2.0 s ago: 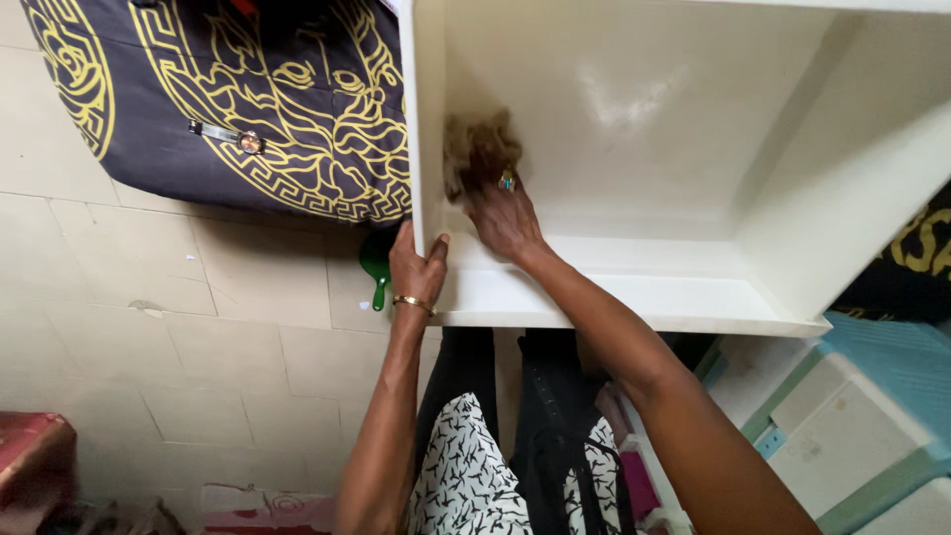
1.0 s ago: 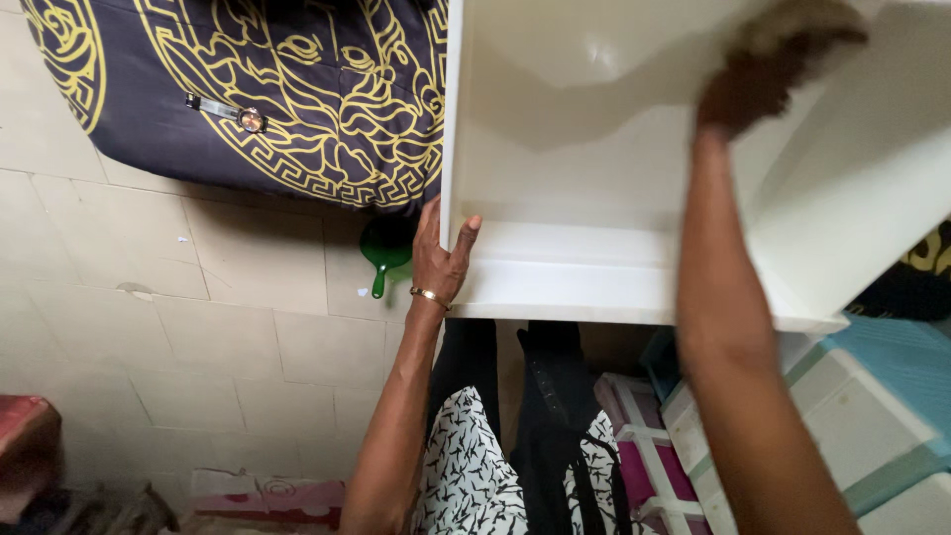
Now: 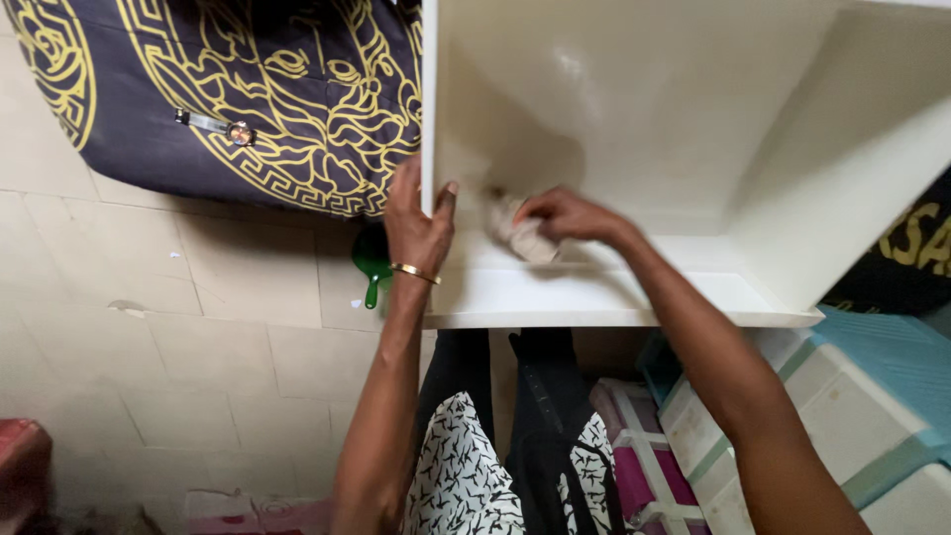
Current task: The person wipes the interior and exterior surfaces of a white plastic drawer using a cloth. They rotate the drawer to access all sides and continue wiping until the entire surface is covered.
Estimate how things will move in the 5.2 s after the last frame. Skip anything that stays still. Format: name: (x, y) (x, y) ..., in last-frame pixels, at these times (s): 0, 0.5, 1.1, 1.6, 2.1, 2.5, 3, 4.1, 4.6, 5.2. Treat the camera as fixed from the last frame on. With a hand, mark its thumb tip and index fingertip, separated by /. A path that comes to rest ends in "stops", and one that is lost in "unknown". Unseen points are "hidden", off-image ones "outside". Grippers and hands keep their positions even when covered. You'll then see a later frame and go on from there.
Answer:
white plastic drawer: (654, 156) (678, 143) (659, 146) (676, 139) (670, 127) (662, 144) (673, 147) (663, 150) (656, 153) (645, 152)
beige wiping cloth: (520, 227) (569, 130) (767, 97) (528, 29) (733, 41) (711, 126) (563, 94) (526, 31) (495, 189) (505, 239)
left hand: (454, 184)/(431, 145) (459, 124)/(442, 107) (458, 110)/(441, 96) (455, 111)/(438, 107) (462, 110)/(443, 92) (458, 113)/(440, 108) (463, 116)/(447, 104) (470, 114)/(454, 113) (466, 119)/(452, 112) (469, 119)/(455, 95)
right hand: (549, 229)/(526, 219) (511, 176)/(531, 143) (733, 74)/(782, 23) (504, 109)/(474, 52) (685, 62)/(718, 21) (687, 110)/(725, 101) (545, 145)/(529, 109) (486, 97)/(480, 29) (493, 240)/(469, 206) (491, 257)/(482, 241)

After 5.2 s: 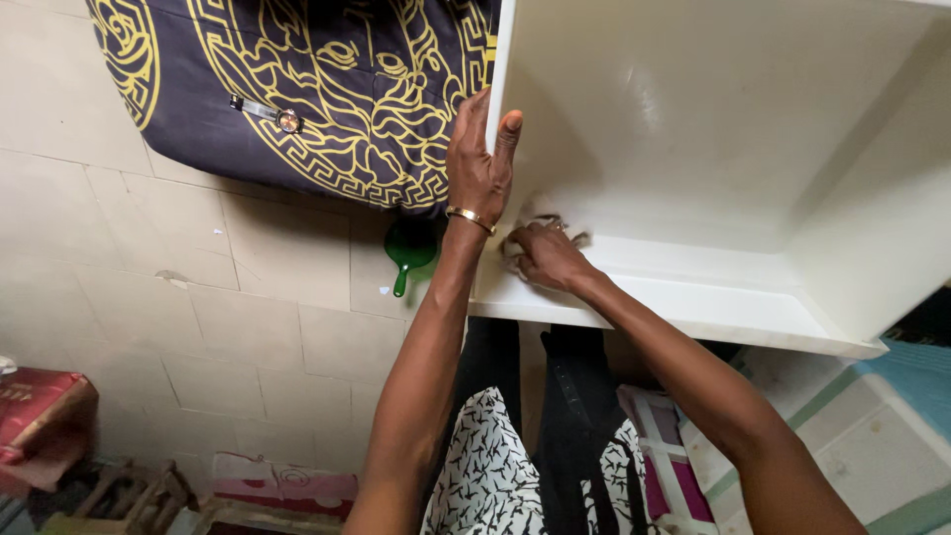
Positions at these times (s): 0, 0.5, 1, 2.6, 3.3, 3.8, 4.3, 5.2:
white plastic drawer: (706, 163) (710, 158) (709, 146) (709, 134) (708, 123) (703, 137) (695, 150) (692, 149)
beige wiping cloth: (535, 238) (520, 174) (510, 26) outside hidden hidden hidden (854, 43)
left hand: (516, 115)/(501, 86) (480, 127)/(508, 79) (490, 149)/(512, 100) (514, 108)/(498, 63) (509, 114)/(488, 67) (496, 118)/(473, 82) (499, 123)/(479, 103) (489, 131)/(468, 100)
right hand: (520, 256)/(511, 238) (504, 225)/(497, 194) (530, 25)/(538, 5) (675, 0)/outside (770, 26)/outside unknown

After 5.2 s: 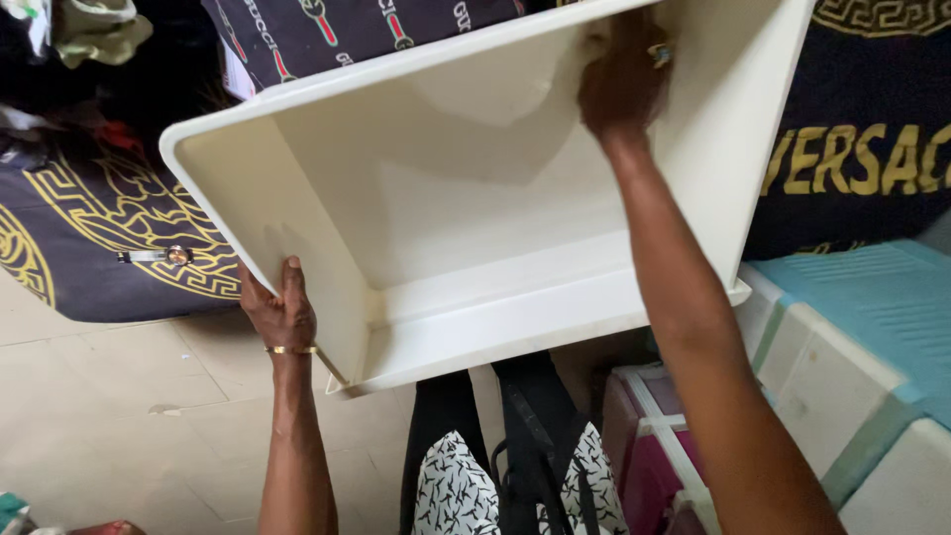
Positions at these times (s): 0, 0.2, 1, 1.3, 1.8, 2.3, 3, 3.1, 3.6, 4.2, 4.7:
white plastic drawer: (505, 193) (492, 191) (495, 214) (500, 211) (478, 221) (353, 261) outside outside outside outside (250, 522)
beige wiping cloth: (617, 42) (611, 40) (618, 211) (564, 250) (712, 233) (585, 301) outside outside outside outside outside
left hand: (290, 258)/(262, 238) (287, 259)/(261, 240) (296, 265)/(273, 248) (290, 259)/(271, 244) (295, 302)/(230, 291) (435, 395)/(431, 346) outside outside outside/(34, 512) outside outside/(143, 474)
right hand: (605, 65)/(617, 1) (616, 62)/(638, 0) (590, 224)/(630, 193) (563, 250)/(581, 221) (678, 243)/(727, 217) (554, 321)/(563, 278) outside outside outside outside outside

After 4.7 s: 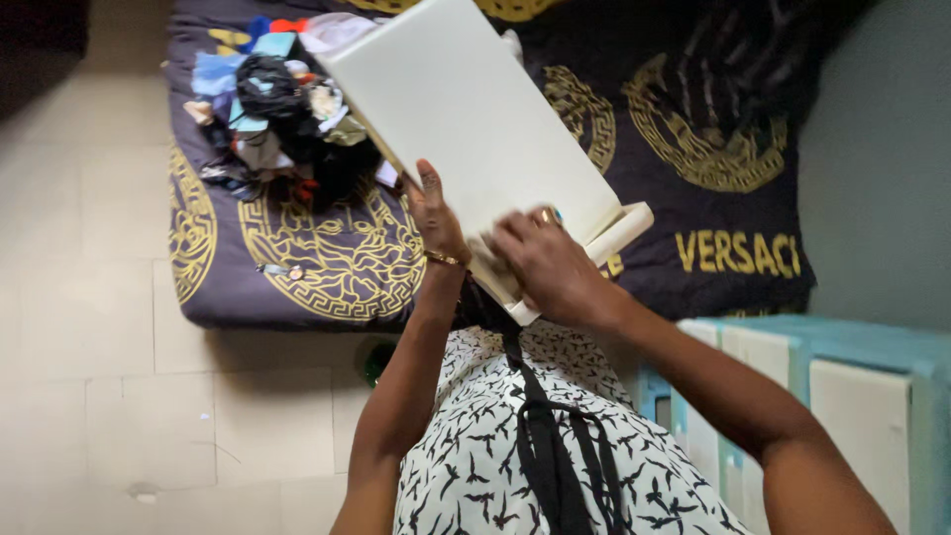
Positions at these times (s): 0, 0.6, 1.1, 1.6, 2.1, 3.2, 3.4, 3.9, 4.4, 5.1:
white plastic drawer: (475, 149) (595, 206) (596, 221) (600, 215) (594, 222) (583, 221) (578, 218) (575, 219) (589, 221) (594, 227)
beige wiping cloth: (498, 260) (664, 319) (918, 254) (850, 301) (696, 325) (697, 315) (701, 307) (806, 291) (777, 398) (883, 389)
left hand: (426, 172)/(404, 168) (596, 286)/(572, 257) (602, 306)/(593, 295) (598, 305)/(591, 301) (603, 311)/(593, 310) (662, 285)/(689, 253) (691, 257)/(697, 252) (690, 253)/(691, 254) (677, 282)/(700, 251) (677, 288)/(698, 256)
right hand: (508, 266)/(491, 234) (683, 342)/(672, 325) (947, 289)/outside (919, 337)/(889, 318) (705, 333)/(709, 323) (703, 303)/(711, 294) (704, 300)/(711, 287) (868, 319)/(897, 302) (811, 393)/(820, 394) (927, 433)/(914, 447)

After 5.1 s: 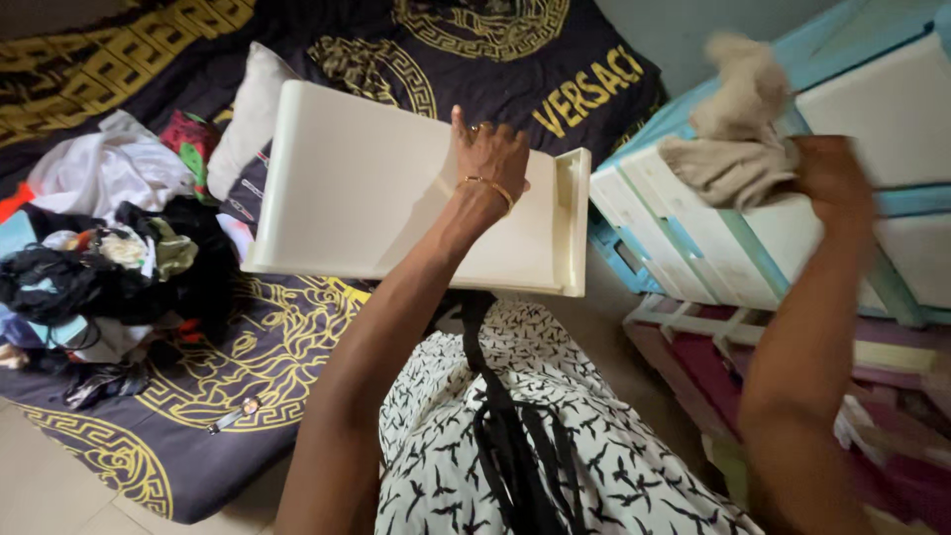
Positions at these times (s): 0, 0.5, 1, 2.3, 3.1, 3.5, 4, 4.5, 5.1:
white plastic drawer: (416, 193) (406, 197) (404, 193) (414, 205) (371, 183) (340, 186) (317, 189) (294, 256) (290, 256)
beige wiping cloth: (736, 134) (544, 146) (535, 145) (531, 136) (529, 82) (670, 79) (314, 204) (269, 272) (36, 286)
left hand: (524, 188)/(519, 146) (519, 168)/(522, 138) (526, 160)/(527, 152) (525, 165)/(518, 147) (349, 214)/(255, 221) (299, 200)/(216, 204) (253, 211)/(231, 194) (91, 291)/(50, 274) (111, 302)/(87, 263)
right hand: (785, 147)/(785, 164) (583, 195)/(585, 192) (570, 195)/(553, 127) (552, 174)/(557, 162) (544, 116)/(542, 93) (651, 91)/(674, 56) (348, 277)/(300, 217) (336, 340)/(273, 306) (162, 328)/(65, 325)

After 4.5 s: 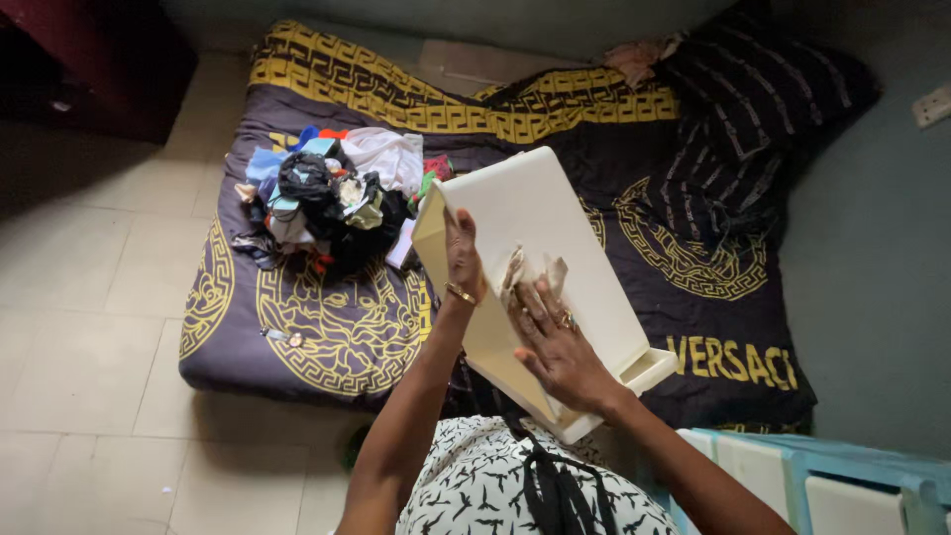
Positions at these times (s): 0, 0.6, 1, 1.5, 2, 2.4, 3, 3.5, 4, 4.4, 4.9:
white plastic drawer: (535, 290) (523, 289) (519, 287) (546, 297) (499, 304) (484, 291) (441, 331) (437, 332) (434, 334) (443, 326) (457, 338)
beige wiping cloth: (532, 282) (462, 192) (599, 298) (581, 152) (539, 138) (500, 171) (444, 235) (427, 233) (464, 217) (433, 275) (496, 250)
left hand: (458, 213)/(436, 191) (444, 224)/(443, 201) (468, 213)/(448, 194) (531, 192)/(531, 163) (503, 157)/(510, 152) (456, 140)/(455, 148) (389, 234)/(392, 242) (381, 262)/(376, 274) (362, 323)/(358, 333) (359, 323)/(356, 325) (400, 339)/(385, 337)
right hand: (517, 350)/(511, 299) (464, 254)/(446, 214) (542, 337)/(583, 290) (548, 214)/(560, 162) (530, 221)/(522, 168) (499, 231)/(474, 197) (412, 233)/(413, 223) (425, 251)/(418, 225) (459, 219)/(452, 208) (431, 305)/(419, 269) (478, 266)/(478, 241)

